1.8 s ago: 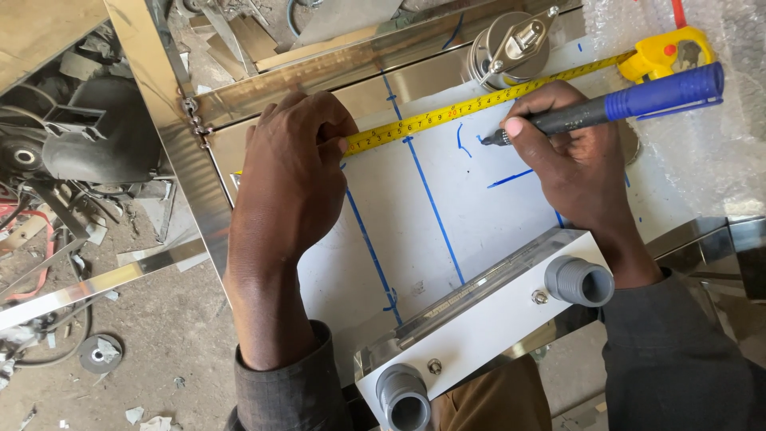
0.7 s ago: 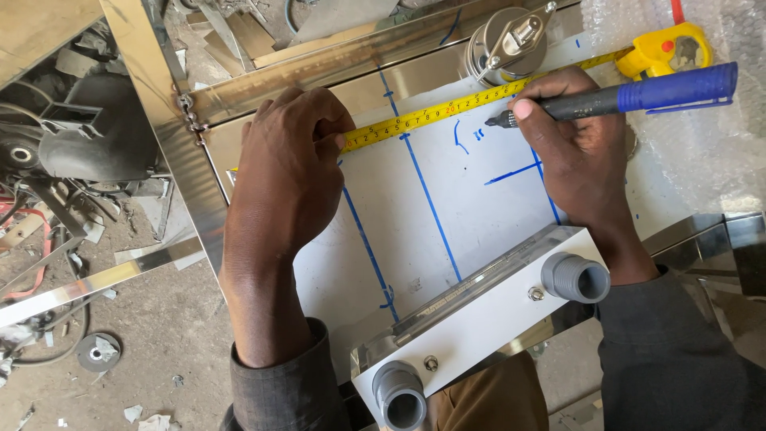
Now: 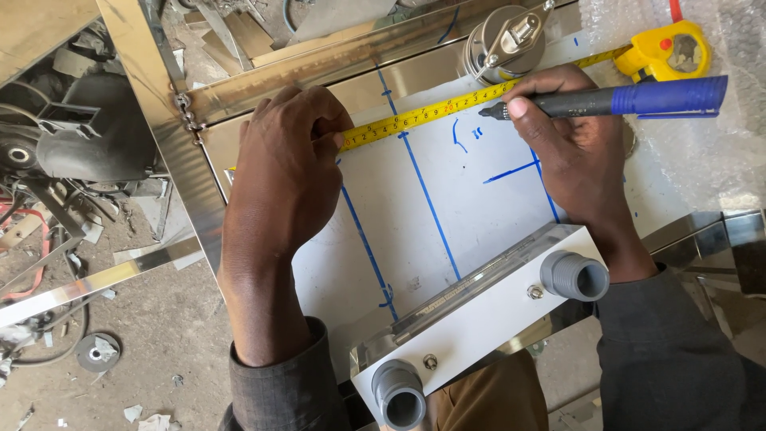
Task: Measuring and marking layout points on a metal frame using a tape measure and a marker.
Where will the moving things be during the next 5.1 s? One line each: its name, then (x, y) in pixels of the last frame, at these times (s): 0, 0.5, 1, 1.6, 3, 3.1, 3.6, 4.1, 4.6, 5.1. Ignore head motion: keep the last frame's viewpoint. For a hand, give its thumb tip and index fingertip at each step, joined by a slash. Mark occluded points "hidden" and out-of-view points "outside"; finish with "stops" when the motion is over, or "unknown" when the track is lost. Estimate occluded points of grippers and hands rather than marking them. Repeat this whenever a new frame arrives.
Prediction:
blue and black marker: (604, 102) (613, 99) (620, 96) (622, 94) (552, 88) (548, 92) (531, 103) stops
yellow tape measure: (663, 53) (661, 51) (662, 51) (660, 50) (652, 51) (651, 49) (648, 55) stops
right hand: (515, 102)/(512, 96) (523, 102)/(520, 97) (527, 98)/(525, 94) (531, 97)/(527, 91) (485, 110)/(471, 93) (486, 117)/(469, 99) (470, 123)/(471, 100) stops

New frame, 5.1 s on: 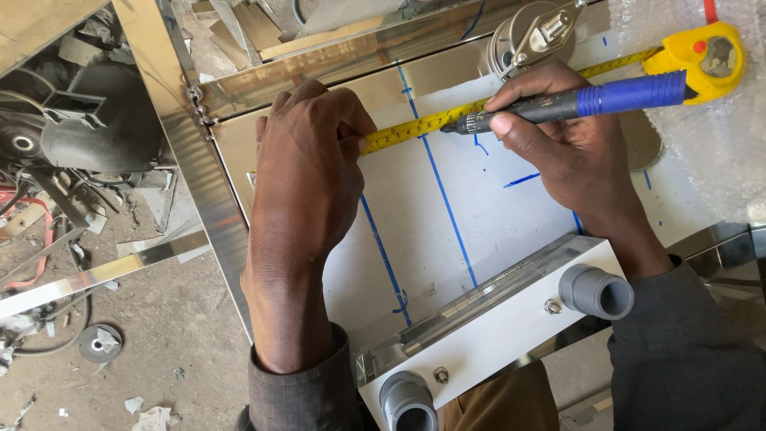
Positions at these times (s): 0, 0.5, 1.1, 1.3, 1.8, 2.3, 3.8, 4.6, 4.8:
blue and black marker: (565, 105) (566, 106) (569, 101) (572, 110) (564, 118) (563, 117) (562, 116) (585, 99) (585, 100)
right hand: (500, 122)/(496, 105) (498, 121)/(498, 106) (505, 115)/(500, 96) (506, 125)/(503, 100) (497, 130)/(493, 110) (496, 132)/(492, 109) (500, 129)/(492, 112) (523, 111)/(519, 92) (527, 119)/(534, 90)

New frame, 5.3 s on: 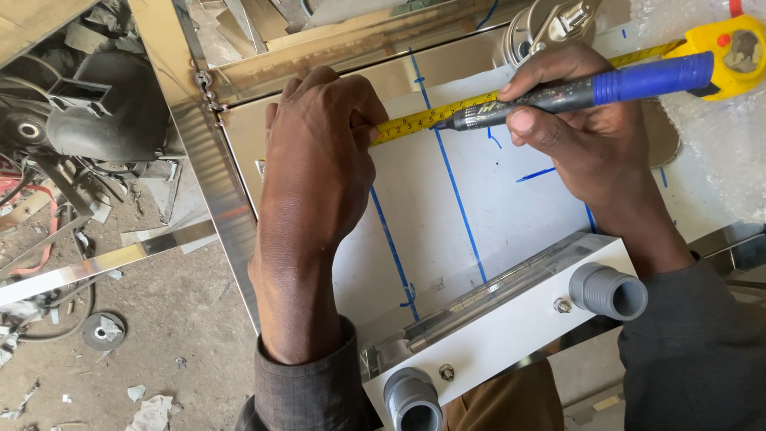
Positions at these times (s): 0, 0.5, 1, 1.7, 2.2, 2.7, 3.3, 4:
blue and black marker: (574, 96) (572, 95) (575, 91) (582, 89) (581, 88) (569, 96) (554, 97) (545, 101)
right hand: (516, 116)/(516, 91) (512, 112)/(515, 92) (520, 108)/(515, 89) (528, 104)/(524, 86) (525, 108)/(527, 83) (507, 119)/(524, 89) (516, 114)/(508, 90) (506, 121)/(502, 94)

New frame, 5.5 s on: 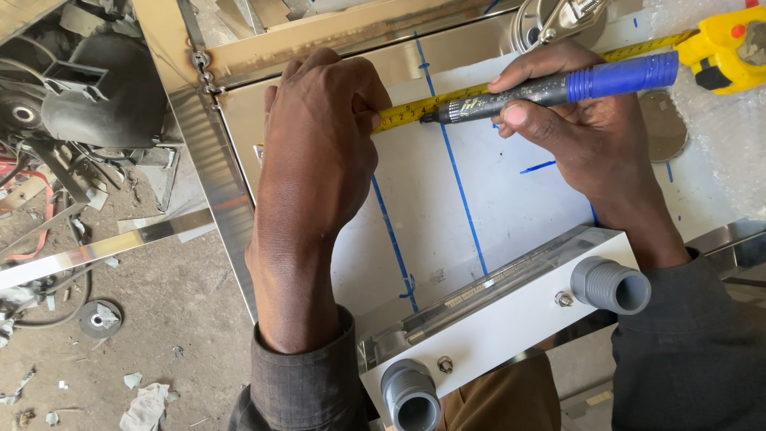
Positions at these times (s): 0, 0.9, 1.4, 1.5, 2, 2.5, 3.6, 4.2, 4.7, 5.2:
blue and black marker: (552, 91) (570, 77) (579, 72) (580, 71) (619, 64) (758, 50) outside outside outside (752, 268)
yellow tape measure: (728, 50) (740, 47) (747, 47) (748, 47) (759, 54) (739, 58) outside outside outside (697, 311)
white acrylic flow meter with grey fittings: (500, 320) (500, 320) (500, 320) (500, 320) (500, 320) (500, 320) (500, 320) (541, 279) (665, 104) (715, 123)
left hand: (351, 114)/(384, 120) (353, 116)/(382, 120) (353, 113)/(386, 117) (355, 114)/(386, 117) (357, 118)/(387, 120) (360, 121)/(393, 113) (542, 163)/(587, 134) (593, 324)/(655, 234) (712, 121)/outside (714, 385)/(640, 263)
right hand: (512, 111)/(505, 83) (533, 94)/(525, 70) (547, 85)/(536, 64) (548, 86)/(538, 64) (609, 81)/(578, 57) (702, 71)/outside (752, 167)/outside outside outside (663, 367)/(714, 269)

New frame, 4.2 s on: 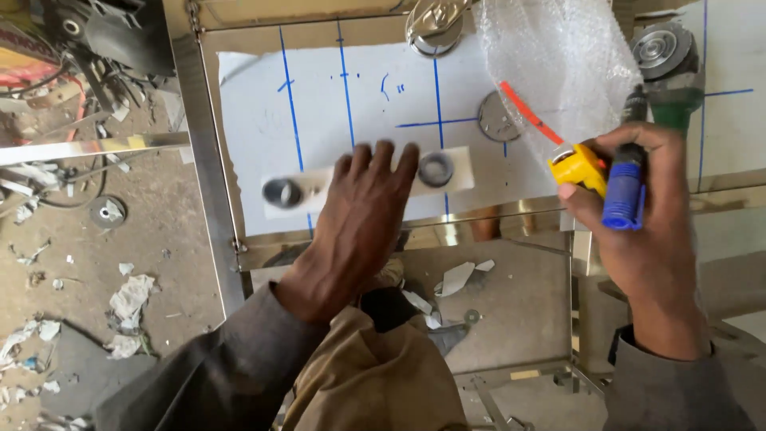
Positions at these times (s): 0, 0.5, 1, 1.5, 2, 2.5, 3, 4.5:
blue and black marker: (627, 162) (666, 196) (433, 171) (396, 177) (476, 195) (452, 204) (509, 205) (502, 219)
yellow tape measure: (578, 171) (612, 202) (408, 192) (377, 205) (451, 213) (429, 220) (486, 220) (483, 219)
white acrylic flow meter with grey fittings: (365, 181) (487, 94) (470, 100) (470, 100) hidden hidden hidden hidden
left hand: (378, 206)/(413, 155) (512, 110)/(541, 79) (364, 200)/(363, 149) (328, 208)/(324, 209) (293, 217)/(287, 221) (327, 201)/(333, 205) (319, 198)/(329, 201) (335, 191)/(343, 196)
right hand: (565, 192)/(609, 146) (591, 213)/(648, 174) (392, 223)/(416, 168) (369, 230)/(376, 183) (450, 221)/(463, 179) (426, 219)/(437, 195) (491, 207)/(498, 182) (492, 205)/(500, 192)

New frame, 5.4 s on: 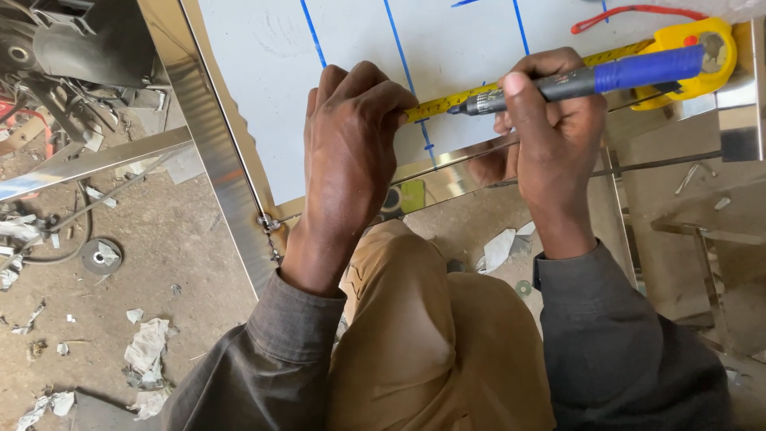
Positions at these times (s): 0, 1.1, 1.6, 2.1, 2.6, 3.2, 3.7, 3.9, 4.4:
blue and black marker: (578, 84) (553, 92) (554, 92) (556, 90) (563, 87) (563, 89) (519, 104) (514, 111) (506, 118)
yellow tape measure: (691, 60) (691, 60) (689, 60) (689, 58) (688, 57) (681, 58) (673, 58) stops
left hand: (404, 102)/(412, 109) (404, 105)/(413, 107) (403, 104)/(412, 107) (402, 102)/(413, 106) (402, 102)/(412, 107) (396, 101)/(415, 105) (368, 120)/(413, 101) (371, 118)/(413, 101) (383, 112)/(412, 104)
right hand: (513, 77)/(512, 82) (488, 88)/(491, 90) (490, 87)/(492, 91) (492, 86)/(494, 87) (499, 87)/(498, 90) (479, 94)/(489, 91) (447, 102)/(454, 105) (444, 105)/(447, 104) (436, 112)/(434, 110)

